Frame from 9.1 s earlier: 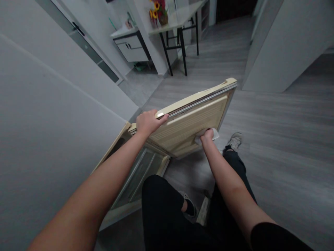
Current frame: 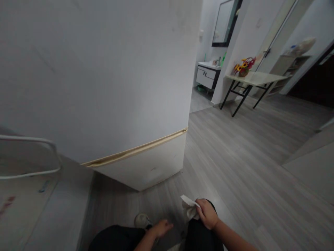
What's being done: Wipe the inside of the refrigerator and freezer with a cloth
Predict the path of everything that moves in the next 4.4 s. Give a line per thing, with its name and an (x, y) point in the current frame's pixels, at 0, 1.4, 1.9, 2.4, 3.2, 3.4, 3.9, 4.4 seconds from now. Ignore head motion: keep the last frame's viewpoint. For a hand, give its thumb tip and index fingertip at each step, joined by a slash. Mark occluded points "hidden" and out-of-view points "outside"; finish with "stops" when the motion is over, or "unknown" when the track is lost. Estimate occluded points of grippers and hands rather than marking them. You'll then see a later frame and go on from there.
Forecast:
white cloth: (190, 208) outside outside (173, 248) (181, 244) (181, 245) (180, 241) (180, 241)
large white refrigerator door: (115, 80) (115, 80) (115, 80) (115, 80) (95, 58) (98, 59) (102, 61) (105, 63)
left hand: (173, 215)/(171, 219) (149, 245)/outside outside outside/(166, 246) (61, 148)/(27, 137) (70, 146)/(39, 138) (70, 140)/(64, 137) (70, 145)/(64, 141)
right hand: (195, 207)/(194, 210) outside unknown

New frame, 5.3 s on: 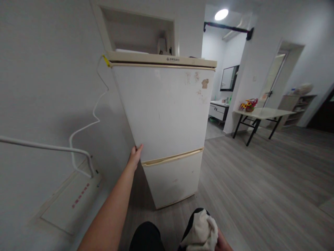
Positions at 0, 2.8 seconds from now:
white cloth: (201, 231) (243, 221)
large white refrigerator door: (167, 114) (255, 135)
left hand: (142, 145)/(141, 145) (149, 163)/(146, 164)
right hand: (208, 224)/(199, 221) (278, 210)/(271, 200)

